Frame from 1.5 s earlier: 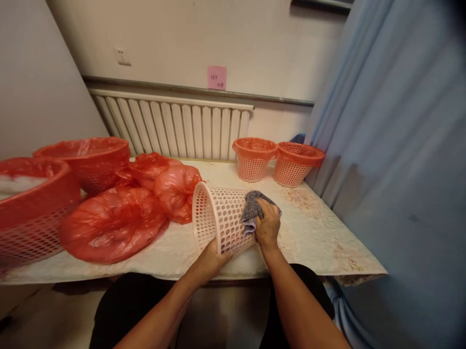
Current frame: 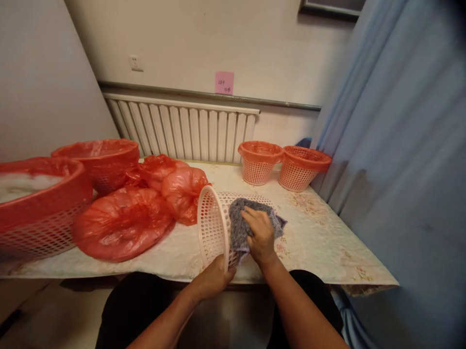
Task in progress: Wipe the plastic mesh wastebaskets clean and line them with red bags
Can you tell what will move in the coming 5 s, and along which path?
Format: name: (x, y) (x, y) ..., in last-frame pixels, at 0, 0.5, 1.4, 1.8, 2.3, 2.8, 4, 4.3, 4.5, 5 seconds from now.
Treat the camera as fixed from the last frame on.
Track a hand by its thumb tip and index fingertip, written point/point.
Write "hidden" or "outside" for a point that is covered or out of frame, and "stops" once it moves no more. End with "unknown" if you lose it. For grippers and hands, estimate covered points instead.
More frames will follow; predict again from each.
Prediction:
pale pink mesh wastebasket: (232, 224) (230, 222) (230, 220) (228, 224) (229, 228) (226, 229) (224, 235) (224, 243) (232, 246) (234, 241)
grey cleaning cloth: (249, 224) (261, 214) (264, 211) (243, 227) (267, 210) (248, 224) (234, 235) (244, 236) (256, 236) (255, 228)
left hand: (239, 267)/(249, 253) (240, 252)/(242, 233) (242, 252)/(243, 235) (241, 263)/(249, 251) (249, 275)/(252, 247) (244, 276)/(252, 256) (259, 287)/(268, 270) (244, 274)/(249, 259) (205, 236)/(204, 221) (221, 229)/(220, 233)
right hand: (253, 233)/(240, 213) (266, 222)/(260, 204) (270, 219)/(265, 202) (242, 240)/(229, 223) (273, 217)/(268, 202) (250, 233)/(239, 215) (243, 242)/(239, 214) (256, 250)/(246, 222) (269, 248)/(257, 225) (267, 230)/(252, 212)

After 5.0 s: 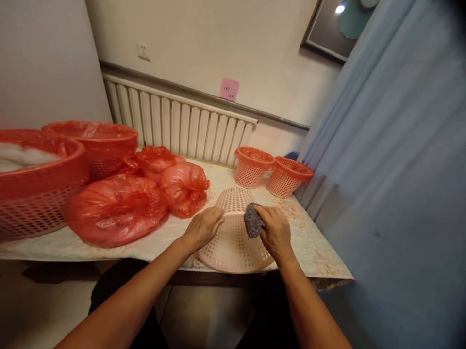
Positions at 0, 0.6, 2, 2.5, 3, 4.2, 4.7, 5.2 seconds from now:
pale pink mesh wastebasket: (234, 231) (232, 231) (228, 226) (226, 225) (233, 231) (222, 227) stops
grey cleaning cloth: (253, 220) (243, 220) (235, 212) (263, 245) (249, 208) (263, 232) (258, 229) (256, 264)
left hand: (223, 219)/(221, 223) (215, 225)/(214, 227) (216, 215)/(224, 206) (204, 220)/(212, 209) (214, 214)/(223, 205) (191, 224)/(192, 213) (193, 229)/(200, 216) (186, 225)/(176, 214)
right hand: (263, 222)/(252, 207) (247, 220)/(243, 214) (242, 211)/(238, 208) (266, 246)/(265, 235) (259, 210)/(253, 203) (265, 233)/(263, 225) (261, 237)/(258, 226) (254, 257)/(259, 247)

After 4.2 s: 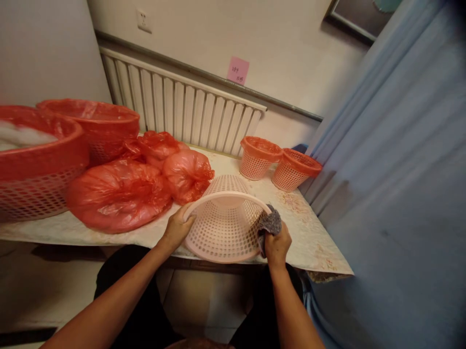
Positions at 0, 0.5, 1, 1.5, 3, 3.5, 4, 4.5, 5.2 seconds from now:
pale pink mesh wastebasket: (227, 219) (229, 219) (228, 220) (216, 222) (250, 217) (250, 211) (245, 206) (240, 204) (238, 203)
grey cleaning cloth: (269, 226) (265, 223) (259, 256) (256, 254) (256, 197) (255, 200) (267, 200) (257, 203) (266, 199)
left hand: (195, 214)/(196, 203) (197, 220)/(204, 206) (190, 215)/(179, 203) (235, 246)/(236, 234) (239, 180)/(247, 188) (241, 231)/(242, 221) (236, 221)/(235, 216) (235, 225)/(234, 219) (227, 228)/(224, 222)
right hand: (271, 227)/(269, 219) (268, 231)/(265, 219) (258, 249)/(263, 240) (253, 253)/(260, 242) (256, 214)/(247, 193) (252, 216)/(244, 201) (267, 211)/(261, 198) (251, 218)/(247, 202) (267, 212)/(265, 196)

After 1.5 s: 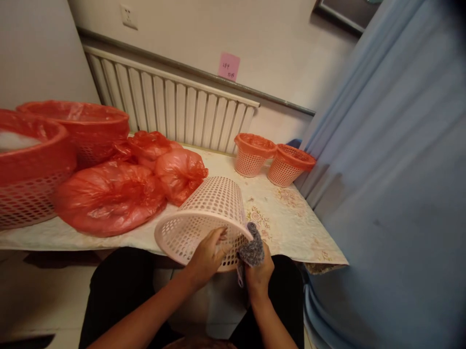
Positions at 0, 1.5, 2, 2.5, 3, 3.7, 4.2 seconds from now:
pale pink mesh wastebasket: (210, 221) (243, 214) (243, 208) (238, 203) (234, 201) stops
grey cleaning cloth: (250, 250) (248, 194) (247, 197) (260, 196) (250, 199) (259, 196) (244, 198)
left hand: (228, 243)/(229, 231) (230, 177)/(239, 185) (235, 228)/(235, 218) (230, 219)/(228, 214) (229, 223)/(228, 217) (221, 226)/(219, 221) (225, 222)/(222, 219)
right hand: (248, 249)/(254, 239) (249, 211)/(239, 190) (245, 213)/(236, 199) (260, 207)/(254, 194) (245, 215)/(239, 200) (261, 208)/(258, 193) (242, 213)/(236, 199)

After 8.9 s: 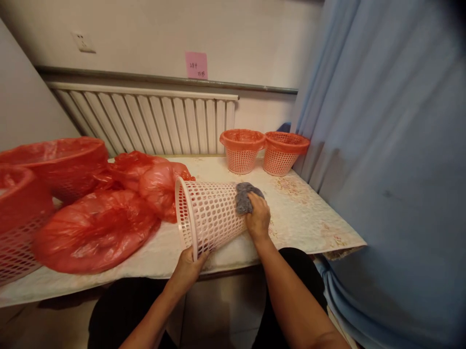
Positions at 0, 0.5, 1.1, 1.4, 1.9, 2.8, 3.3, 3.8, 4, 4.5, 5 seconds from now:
pale pink mesh wastebasket: (212, 214) (215, 213) (213, 215) (217, 214) (219, 211) (217, 210) (223, 212) (220, 209) stops
grey cleaning cloth: (247, 197) (219, 217) (251, 196) (225, 215) (252, 195) (252, 195) (226, 210) (249, 198) (234, 209) (252, 195) (220, 217)
left hand: (211, 248)/(213, 244) (214, 241)/(216, 235) (210, 255)/(212, 248) (213, 251)/(217, 250) (214, 243)/(215, 236) (209, 246)/(212, 240) (214, 245)/(215, 239) (213, 239)/(212, 231) (215, 247)/(215, 241) (214, 242)/(214, 238) unknown
right hand: (252, 211)/(246, 194) (218, 235)/(207, 221) (255, 210)/(251, 194) (223, 232)/(212, 216) (256, 209)/(252, 193) (256, 209)/(253, 193) (224, 228)/(213, 215) (253, 214)/(248, 196) (231, 228)/(222, 210) (257, 209)/(252, 194) (218, 235)/(206, 222)

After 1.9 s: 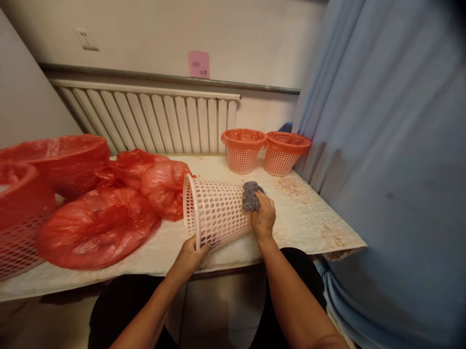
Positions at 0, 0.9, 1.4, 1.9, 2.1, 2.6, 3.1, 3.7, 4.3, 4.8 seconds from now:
grey cleaning cloth: (252, 195) (252, 195) (227, 209) (249, 197) (234, 209) (252, 195) (220, 216) (245, 198) (251, 196) (226, 212)
right hand: (256, 209)/(252, 193) (256, 209)/(254, 193) (224, 227)/(214, 213) (253, 214)/(248, 195) (231, 227)/(222, 209) (257, 208)/(252, 193) (218, 234)/(207, 221) (248, 215)/(242, 197) (255, 210)/(249, 194) (222, 232)/(212, 217)

